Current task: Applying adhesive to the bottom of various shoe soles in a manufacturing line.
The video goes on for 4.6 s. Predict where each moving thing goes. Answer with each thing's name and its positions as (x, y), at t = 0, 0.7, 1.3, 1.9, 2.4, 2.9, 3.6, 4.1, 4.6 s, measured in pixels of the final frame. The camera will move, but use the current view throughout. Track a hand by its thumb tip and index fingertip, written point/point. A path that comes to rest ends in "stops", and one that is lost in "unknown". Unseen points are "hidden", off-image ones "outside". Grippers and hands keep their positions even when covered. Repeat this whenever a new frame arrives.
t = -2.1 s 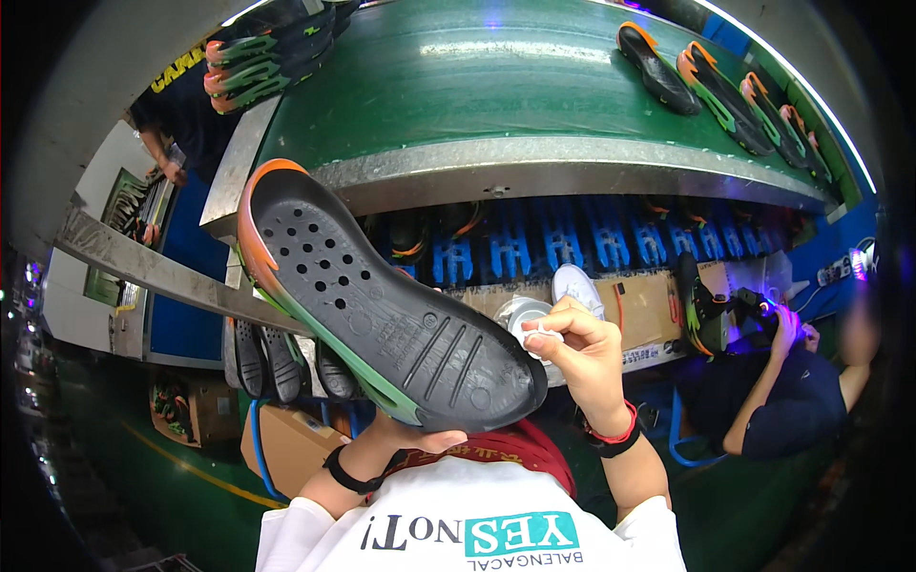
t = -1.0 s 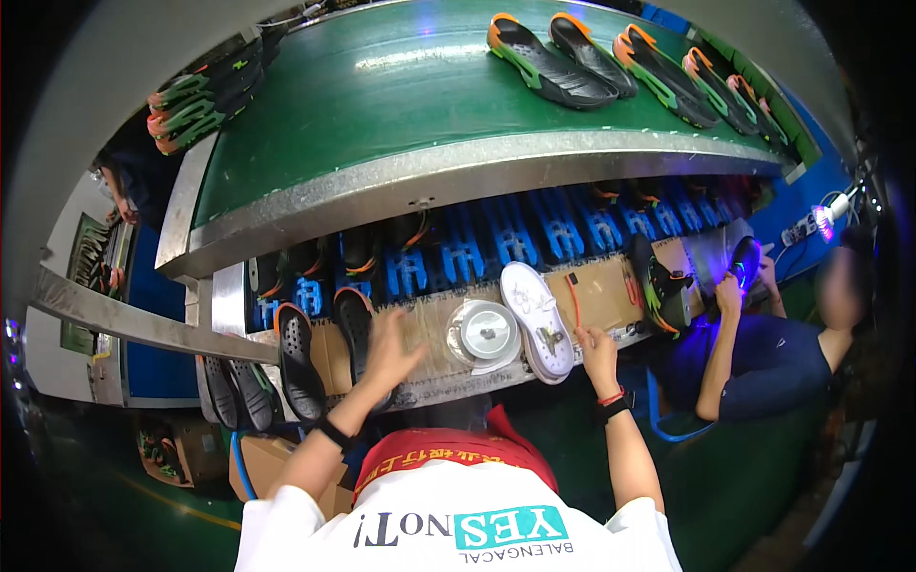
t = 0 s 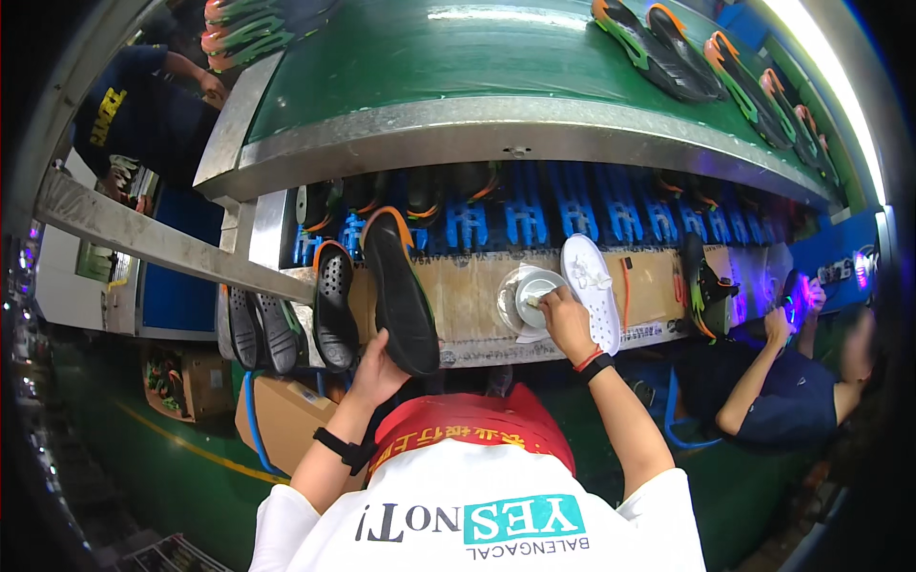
black sole with orange and green trim: (401, 293) (371, 317) (403, 384) (402, 389) (381, 388) (395, 400) (391, 234) (425, 239) (420, 245)
metal clip applicator with cotton wad: (540, 300) (529, 300) (497, 324) (486, 339) (502, 307) (493, 329) (503, 289) (475, 296) (468, 307)
left hand: (379, 325)/(419, 319) (455, 378)/(449, 334) (413, 309)/(417, 262) (421, 308)/(424, 274) (425, 297)/(420, 268) (373, 300)/(418, 272) (446, 371)/(387, 251) (443, 367)/(388, 244) (435, 370)/(384, 248)
right hand: (544, 306)/(546, 304) (543, 308)/(545, 298) (513, 328)/(514, 316) (507, 335)/(505, 327) (523, 319)/(519, 301) (514, 332)/(509, 318) (522, 297)/(520, 289) (490, 302)/(495, 287) (485, 310)/(488, 296)

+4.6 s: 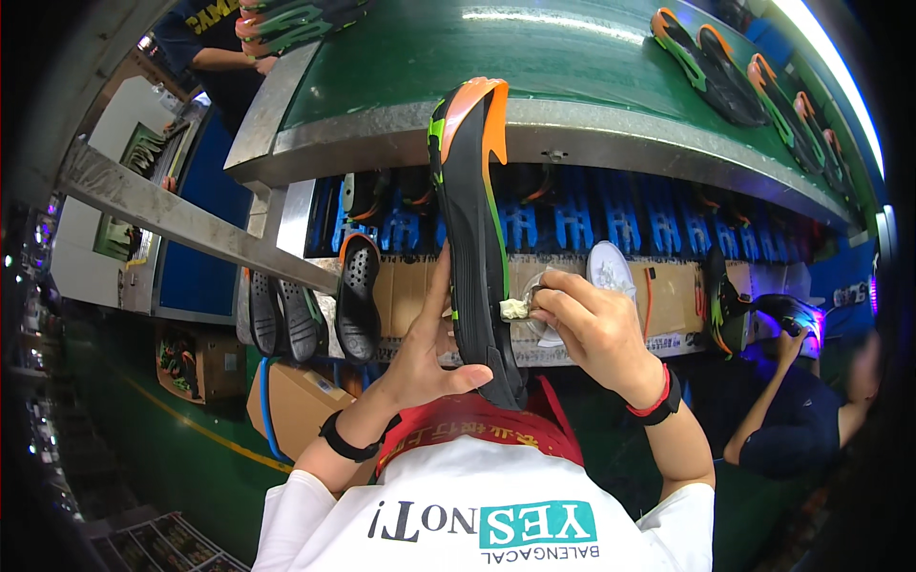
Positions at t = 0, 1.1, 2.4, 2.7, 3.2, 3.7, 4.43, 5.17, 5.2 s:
black sole with orange and green trim: (475, 243) (628, 36) stops
black sole with orange and green trim: (265, 315) (265, 315) (240, 304) (259, 372) (440, 284) (451, 288) (384, 294) (418, 384) (417, 384)
black sole with orange and green trim: (302, 322) (302, 322) (246, 275) (263, 331) (460, 248) stops
metal clip applicator with cotton wad: (522, 309) (624, 313) (487, 335) (502, 335) (527, 329) (538, 302) (542, 299) (499, 313) (499, 313)
left hand: (491, 371)/(442, 244) (531, 265)/(502, 216) (251, 334)/(257, 334) (276, 406)/(286, 400) (432, 330)/(440, 331) (436, 330)/(449, 321) (452, 374)/(447, 321) (461, 316)/(413, 268) (450, 315)/(407, 269)
right hand: (541, 314)/(547, 300) (642, 317)/(637, 316) (498, 333)/(501, 331) (515, 334)/(516, 333) (541, 329)/(542, 327) (543, 308)/(546, 308) (554, 305)/(554, 302) (515, 322)/(518, 311) (516, 322)/(518, 311)

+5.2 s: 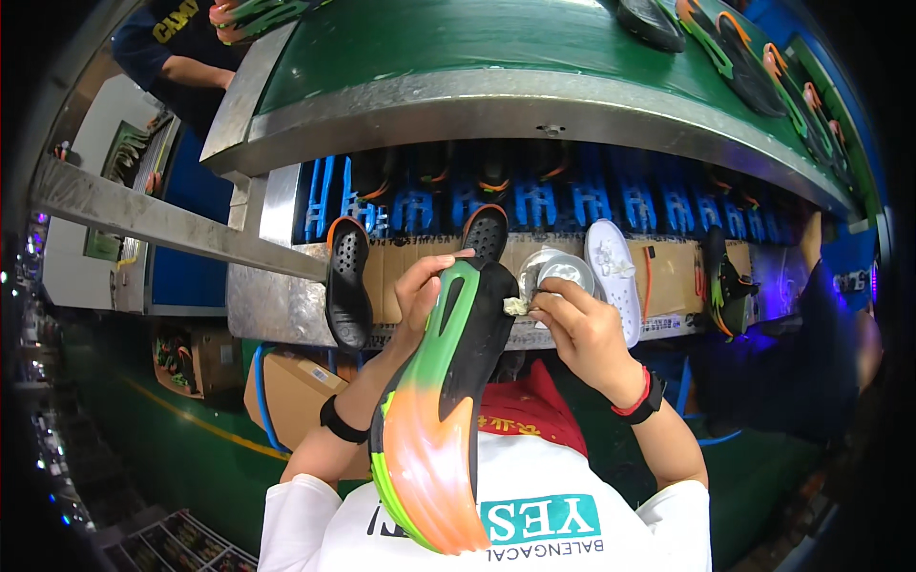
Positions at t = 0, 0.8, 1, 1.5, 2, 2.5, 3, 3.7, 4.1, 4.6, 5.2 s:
black sole with orange and green trim: (444, 393) (443, 398) (428, 398) (417, 395) (447, 410) (445, 406) (448, 396) (455, 229) (459, 232) (421, 241) (407, 245)
metal clip applicator with cotton wad: (521, 306) (510, 331) (522, 314) (531, 295) (520, 319) (516, 338) (517, 339) (506, 294) (502, 293) (516, 295) (572, 279)
left hand: (471, 310)/(426, 267) (424, 293)/(443, 260) (437, 301)/(438, 270) (464, 300)/(453, 269) (417, 300)/(448, 272) (417, 307)/(445, 271) (467, 337)/(434, 263) (475, 375)/(412, 241) (476, 372)/(414, 239) (403, 345)/(428, 266) (366, 328)/(434, 263)
right hand: (539, 314)/(541, 304) (532, 328)/(531, 319) (541, 316)/(542, 307) (557, 305)/(553, 291) (543, 322)/(541, 311) (540, 335)/(537, 324) (546, 329)/(543, 320) (530, 297)/(533, 286) (530, 297)/(530, 284) (548, 293)/(544, 282) (595, 281)/(596, 273)

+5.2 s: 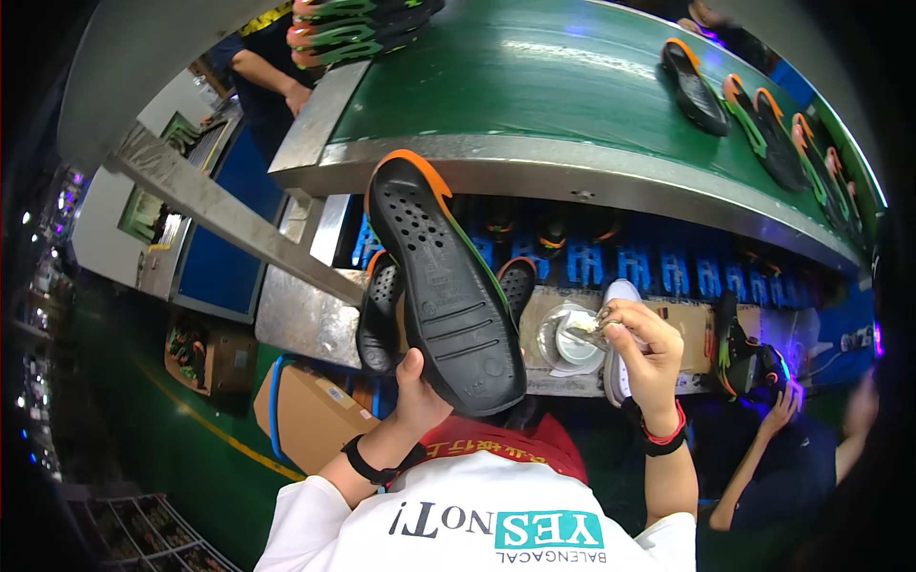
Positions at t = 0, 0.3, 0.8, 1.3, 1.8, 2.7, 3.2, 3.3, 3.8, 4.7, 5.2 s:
black sole with orange and green trim: (378, 313) (378, 313) (378, 313) (378, 313) (378, 313) (378, 313) (378, 313) (378, 313) (376, 313) (402, 313) (424, 290)
black sole with orange and green trim: (444, 286) (498, 276) (511, 272) (475, 249) (460, 237) (485, 240) (568, 163) (584, 148) (652, 87) stops
metal clip applicator with cotton wad: (588, 326) (628, 338) (629, 355) (639, 355) (639, 355) (639, 355) (639, 355) (639, 355) (634, 354) (576, 339) (578, 337)
small white wiping piece: hidden hidden hidden hidden (593, 373) (631, 353) (658, 366) hidden hidden hidden hidden
left hand: (408, 344)/(471, 301) (456, 347)/(512, 314) (472, 358)/(511, 319) (490, 365)/(490, 292) (506, 371)/(485, 280) (515, 373)/(491, 273) (684, 137)/(680, 131) (643, 144)/(649, 142) (373, 356)/(347, 345) (385, 346)/(406, 326) (460, 383)/(442, 318)
right hand: (608, 329)/(610, 323) (642, 340)/(644, 334) (634, 360)/(638, 358) (627, 365)/(613, 339) (584, 378)/(592, 361) (620, 350)/(630, 344) (657, 359)/(654, 350) (654, 358)/(648, 351) (639, 365)/(647, 358) (580, 343)/(584, 341) (585, 342)/(587, 339)

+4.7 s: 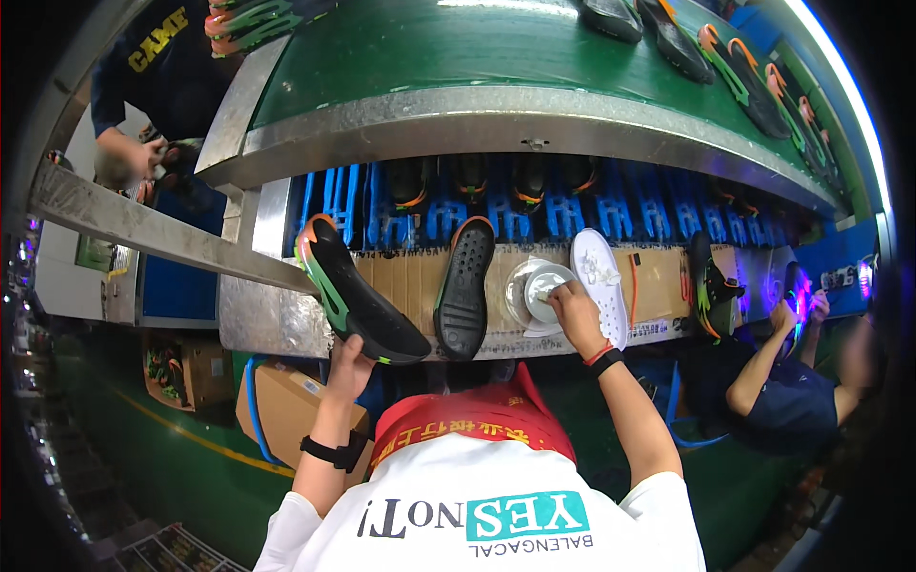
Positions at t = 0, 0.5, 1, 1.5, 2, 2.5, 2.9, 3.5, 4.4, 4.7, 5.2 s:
black sole with orange and green trim: (358, 295) (375, 267) (404, 236) (400, 237) (405, 232) (416, 238) (416, 237) (367, 391) (386, 394) (377, 374) (339, 276)
metal clip applicator with cotton wad: (548, 297) (551, 296) (521, 308) (520, 323) (520, 337) (512, 310) (504, 290) (498, 331) (469, 348) (478, 333) (540, 302)
left hand: (344, 333)/(364, 307) (429, 365)/(399, 295) (475, 384)/(448, 290) (475, 388)/(447, 297) (480, 388)/(438, 278) (481, 396)/(424, 265) (482, 401)/(427, 266) (351, 293)/(415, 280) (367, 300)/(425, 285) (374, 311)/(408, 272) (339, 348)/(344, 287)
right hand: (552, 300)/(556, 298) (558, 299)/(560, 295) (534, 322)/(540, 305) (539, 327)/(541, 312) (542, 333)/(543, 322) (534, 321)/(540, 302) (528, 301)/(537, 283) (529, 327)/(531, 319) (508, 345)/(507, 330) (523, 330)/(524, 318) (565, 309)/(565, 302)

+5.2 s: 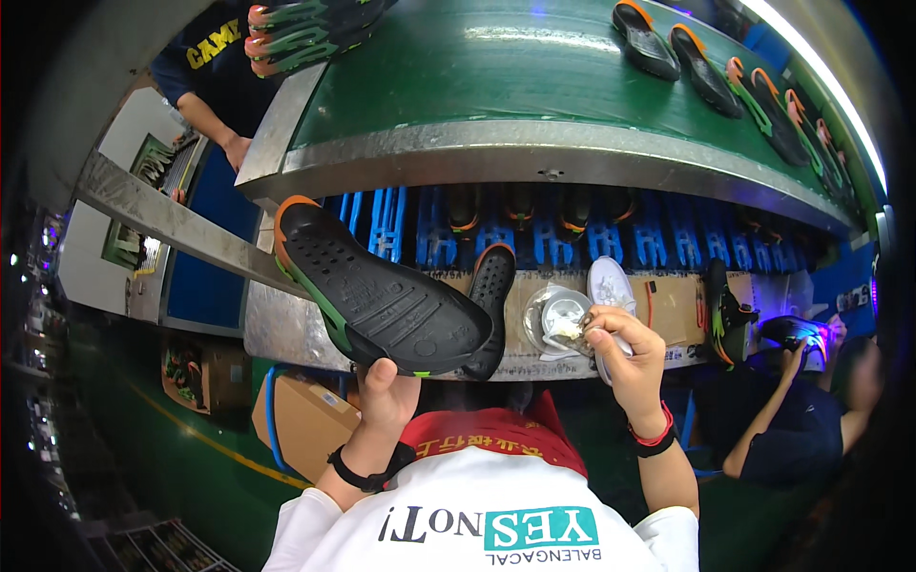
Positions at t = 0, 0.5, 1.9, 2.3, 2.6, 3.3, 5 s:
black sole with orange and green trim: (384, 297) (512, 248) (623, 83) stops
black sole with orange and green trim: (490, 303) hidden (459, 306) (416, 303) (420, 298) (426, 297) (436, 280)
metal clip applicator with cotton wad: (571, 330) (616, 336) (561, 324) (544, 332) (530, 324) (534, 336) (543, 296)
left hand: (378, 365)/(383, 307) (500, 368)/(511, 263) (461, 359)/(463, 323) (490, 389)/(486, 352) (504, 395)/(503, 349) (495, 394)/(497, 374) (504, 411)/(486, 304)
right hand: (591, 335)/(591, 328) (636, 333)/(635, 331) (565, 327)/(568, 325) (562, 335)/(565, 326) (547, 331)/(550, 321) (552, 337)/(551, 325) (560, 310)/(565, 299)

